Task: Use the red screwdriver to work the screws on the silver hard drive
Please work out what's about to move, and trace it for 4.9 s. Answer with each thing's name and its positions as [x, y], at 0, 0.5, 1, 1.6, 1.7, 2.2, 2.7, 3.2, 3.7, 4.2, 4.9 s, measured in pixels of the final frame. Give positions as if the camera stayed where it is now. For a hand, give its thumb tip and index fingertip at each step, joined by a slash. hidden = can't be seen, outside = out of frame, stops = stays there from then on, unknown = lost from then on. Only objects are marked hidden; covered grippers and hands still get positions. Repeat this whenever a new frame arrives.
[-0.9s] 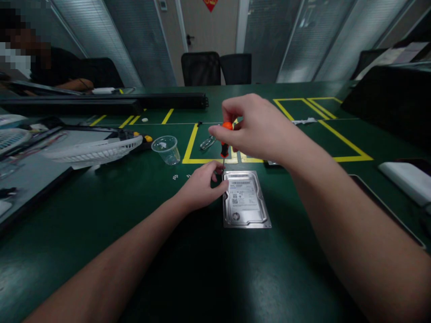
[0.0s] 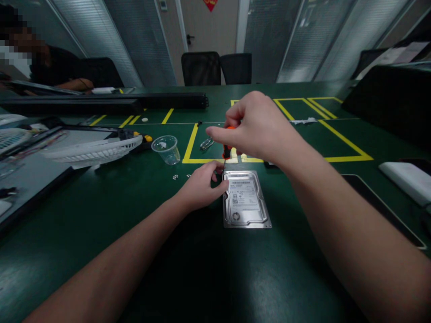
red and black screwdriver: [228, 149] [227, 147] [224, 144] [224, 145] [224, 144] [224, 146] [222, 147] [224, 146] [221, 143] [218, 142] [220, 129]
right hand: [213, 130]/[238, 139] [207, 130]/[242, 131] [222, 129]/[234, 129] [210, 129]/[222, 131] [209, 129]/[225, 130] [208, 127]/[230, 129] [202, 129]/[216, 132] [221, 124]/[209, 123] [210, 127]/[219, 125] [208, 127]/[209, 126] [218, 109]/[214, 118]

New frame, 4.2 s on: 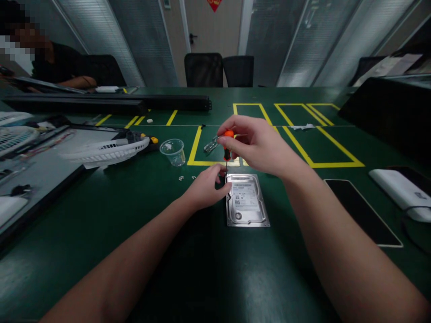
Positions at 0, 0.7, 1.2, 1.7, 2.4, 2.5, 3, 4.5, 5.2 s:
red and black screwdriver: [228, 153] [230, 142] [233, 136] [233, 132] [231, 126] [231, 127] [229, 130] [233, 139] [232, 136]
left hand: [230, 184]/[229, 174] [231, 182]/[230, 171] [231, 179]/[230, 168] [230, 177]/[230, 168] [229, 175]/[230, 165] [229, 176]/[229, 165] [229, 177]/[230, 167] stops
right hand: [220, 140]/[220, 139] [229, 126]/[225, 133] [230, 124]/[228, 126] [226, 127]/[228, 130] [227, 119]/[223, 124] [225, 120]/[224, 125] [232, 116]/[218, 120] [236, 123]/[226, 129] [232, 122]/[226, 129]

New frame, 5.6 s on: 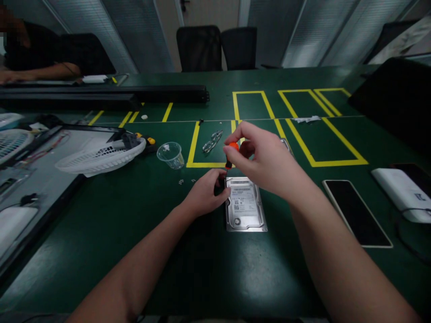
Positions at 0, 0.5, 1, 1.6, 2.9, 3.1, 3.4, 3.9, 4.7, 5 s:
right hand: [224, 150]/[229, 150] [221, 153]/[220, 160] [228, 147]/[227, 149] [226, 143]/[221, 149] [224, 151]/[226, 149] [224, 149]/[221, 152] [226, 146]/[226, 149] [224, 153]/[225, 156] [224, 155]/[223, 158] [231, 147]/[221, 152]

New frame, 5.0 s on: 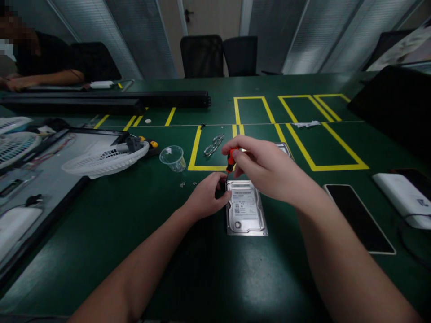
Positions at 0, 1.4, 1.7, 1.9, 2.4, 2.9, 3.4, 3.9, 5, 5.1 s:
right hand: [232, 152]/[223, 156] [225, 163]/[226, 162] [224, 157]/[223, 165] [229, 154]/[219, 157] [227, 162]/[225, 164] [227, 155]/[219, 158] [224, 161]/[223, 164] stops

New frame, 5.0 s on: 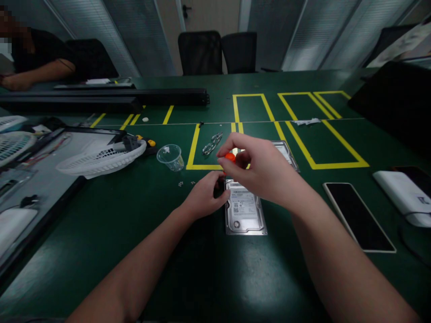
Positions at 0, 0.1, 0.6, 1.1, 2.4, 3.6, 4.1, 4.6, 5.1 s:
right hand: [221, 160]/[223, 160] [221, 161]/[222, 161] [223, 154]/[218, 157] [222, 160]/[222, 163] [226, 152]/[221, 156] [225, 157]/[224, 158] [225, 150]/[220, 155] [221, 157]/[222, 164] [222, 155]/[226, 159]

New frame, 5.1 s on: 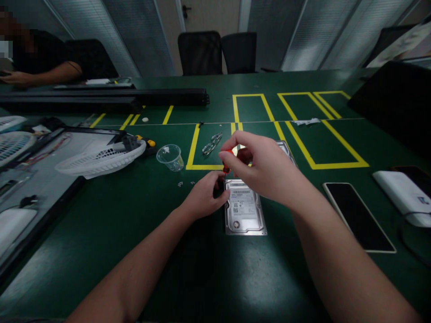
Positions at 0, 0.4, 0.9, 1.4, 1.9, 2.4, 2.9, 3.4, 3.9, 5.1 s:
right hand: [222, 154]/[225, 159] [218, 158]/[221, 167] [220, 155]/[222, 160] [217, 159]/[222, 166] [223, 154]/[225, 161] [217, 160]/[222, 168] [222, 158]/[225, 162] [222, 153]/[218, 163] [224, 158]/[225, 160] [228, 160]/[222, 158]

